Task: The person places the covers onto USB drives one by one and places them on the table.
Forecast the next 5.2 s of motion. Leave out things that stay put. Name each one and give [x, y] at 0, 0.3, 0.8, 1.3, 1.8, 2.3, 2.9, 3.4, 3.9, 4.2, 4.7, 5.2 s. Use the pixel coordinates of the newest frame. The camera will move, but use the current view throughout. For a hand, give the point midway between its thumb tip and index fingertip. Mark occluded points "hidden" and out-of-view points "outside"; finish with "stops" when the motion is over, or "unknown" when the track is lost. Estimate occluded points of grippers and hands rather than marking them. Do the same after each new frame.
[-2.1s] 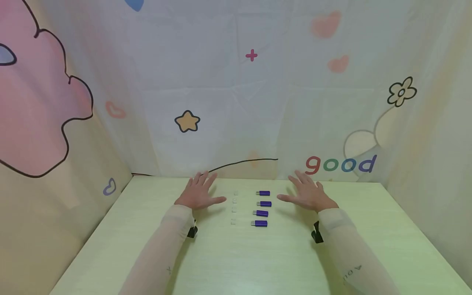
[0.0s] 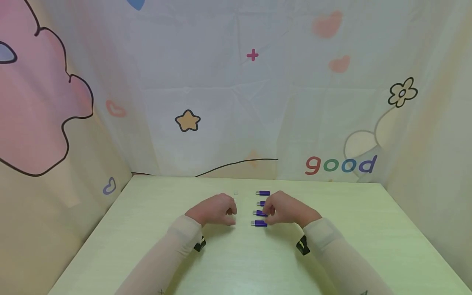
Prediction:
clear USB cap: hidden hidden hidden hidden hidden hidden hidden [233, 218] [240, 218] [243, 217] [247, 217] [249, 216]
left hand: [232, 215] [231, 214] [232, 216] [231, 215] [232, 216] [232, 215] [233, 215] [236, 216] [242, 216] [245, 215] stops

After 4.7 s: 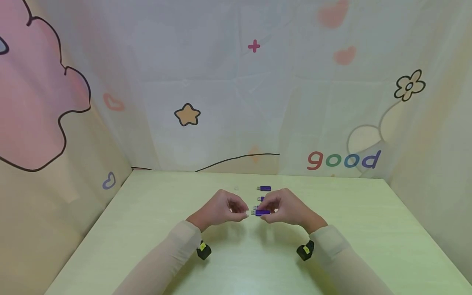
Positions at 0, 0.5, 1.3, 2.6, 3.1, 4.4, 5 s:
purple USB drive: [262, 213] [261, 212] [260, 212] [255, 213] [254, 213] [253, 216] [253, 217]

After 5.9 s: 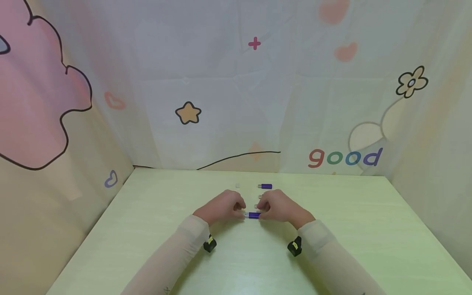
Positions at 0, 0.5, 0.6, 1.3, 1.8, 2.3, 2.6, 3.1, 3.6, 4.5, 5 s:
clear USB cap: hidden [235, 204] [235, 204] hidden hidden hidden hidden hidden [235, 204] [248, 208] [249, 209]
left hand: [246, 208] [234, 199] [234, 199] [234, 200] [234, 199] [234, 200] [234, 200] [232, 199] [236, 202] [249, 206] [250, 207]

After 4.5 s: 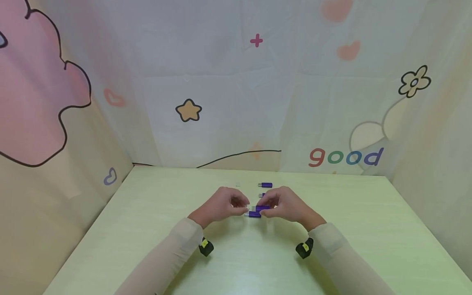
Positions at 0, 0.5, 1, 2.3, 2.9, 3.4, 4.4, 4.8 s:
purple USB drive: [262, 208] [261, 208] [259, 207] [256, 202] [255, 201] [255, 204] stops

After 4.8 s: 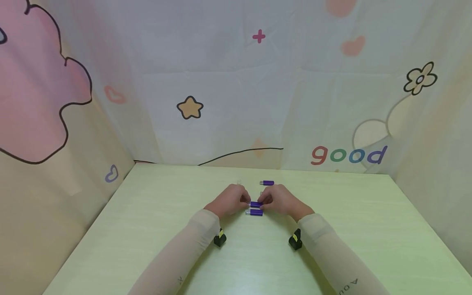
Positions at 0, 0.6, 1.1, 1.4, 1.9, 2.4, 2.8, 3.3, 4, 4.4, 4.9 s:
left hand: [250, 201] [250, 200] [250, 200] [250, 200] [245, 194] [239, 190] [240, 187] [239, 189] [237, 190] stops
right hand: [259, 203] [259, 202] [261, 202] [262, 202] [264, 197] [268, 191] [267, 191] [266, 191] [267, 193] [267, 195] [267, 197]

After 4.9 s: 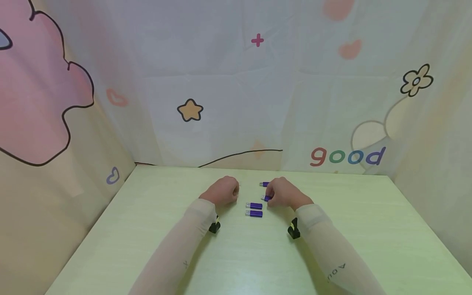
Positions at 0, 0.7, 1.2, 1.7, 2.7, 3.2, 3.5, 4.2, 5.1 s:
purple USB drive: [268, 198] [266, 196] [267, 197] [265, 199] [262, 206] stops
clear USB cap: hidden [237, 193] [238, 193] [242, 196] [247, 204] [248, 205] stops
left hand: [235, 192] [238, 191] [240, 192] [244, 195] [247, 202] stops
right hand: [266, 198] [265, 196] [266, 198] [263, 199] [260, 205] stops

